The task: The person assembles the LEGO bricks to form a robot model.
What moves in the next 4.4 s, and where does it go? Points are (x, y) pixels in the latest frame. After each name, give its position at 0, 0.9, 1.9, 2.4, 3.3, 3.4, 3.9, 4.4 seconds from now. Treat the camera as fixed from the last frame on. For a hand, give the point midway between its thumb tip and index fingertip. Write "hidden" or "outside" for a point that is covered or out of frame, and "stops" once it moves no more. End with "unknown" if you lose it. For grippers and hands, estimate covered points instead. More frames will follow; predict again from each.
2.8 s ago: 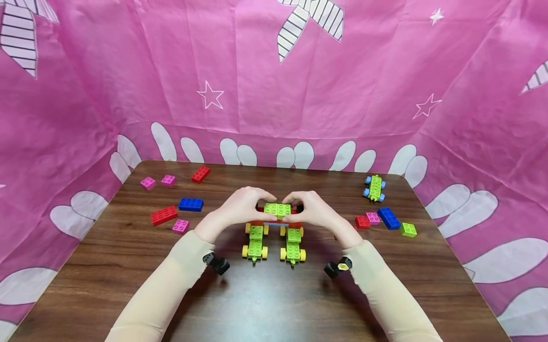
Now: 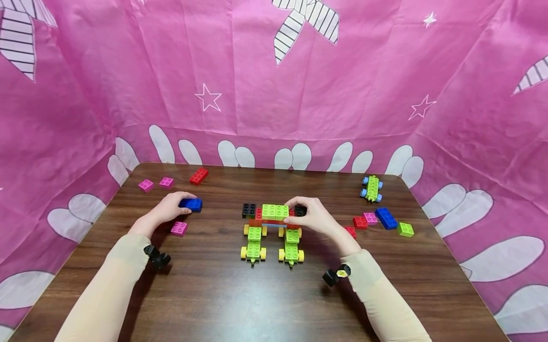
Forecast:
blue 2x4 brick: (190, 204) (228, 188) (274, 205) stops
left hand: (196, 205) (237, 187) (282, 206) (286, 209) (285, 208) (284, 208) (276, 206) (276, 207)

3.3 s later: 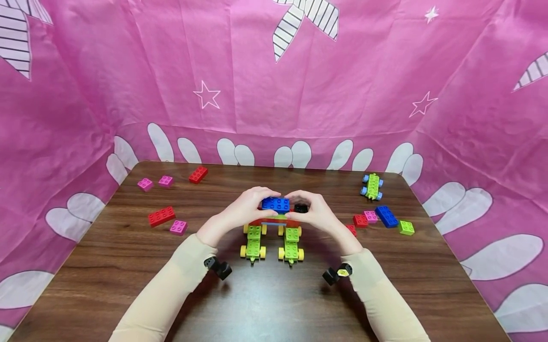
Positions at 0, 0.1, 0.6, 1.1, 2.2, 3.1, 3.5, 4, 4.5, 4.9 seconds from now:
left hand: (284, 206) (283, 206) (274, 204) (274, 205) (275, 206) (272, 216) stops
right hand: (291, 208) (291, 208) (291, 207) (290, 208) (290, 208) (277, 207) stops

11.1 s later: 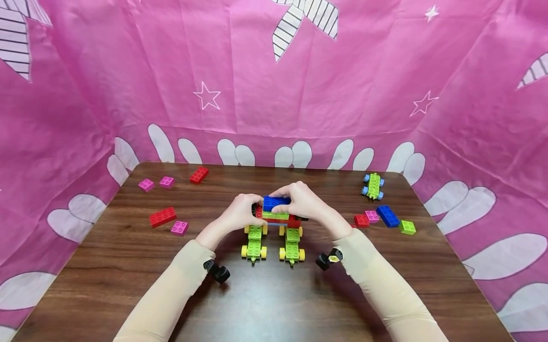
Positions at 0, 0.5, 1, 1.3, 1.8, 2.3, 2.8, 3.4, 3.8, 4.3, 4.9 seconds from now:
left hand: (272, 216) (271, 218) (271, 218) (271, 218) (271, 218) (271, 218) (271, 218) (271, 218) (272, 216) (279, 209) (281, 209)
right hand: (275, 206) (274, 208) (275, 209) (274, 208) (273, 206) (273, 206) (273, 207) (274, 205) (287, 197) (337, 187) (395, 198)

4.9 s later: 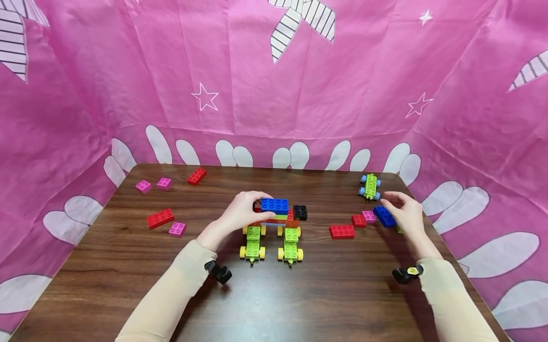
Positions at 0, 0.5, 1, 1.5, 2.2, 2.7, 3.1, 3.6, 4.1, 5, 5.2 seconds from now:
blue 2x4 brick: (384, 217) (384, 216) (384, 216) (383, 216) (387, 208) (375, 195) (354, 185) (320, 180) (292, 181) (277, 198) (277, 198)
right hand: (391, 198) (394, 210) (391, 214) (391, 214) (394, 208) (382, 193) (359, 184) (324, 178) (296, 181) (280, 198) (280, 199)

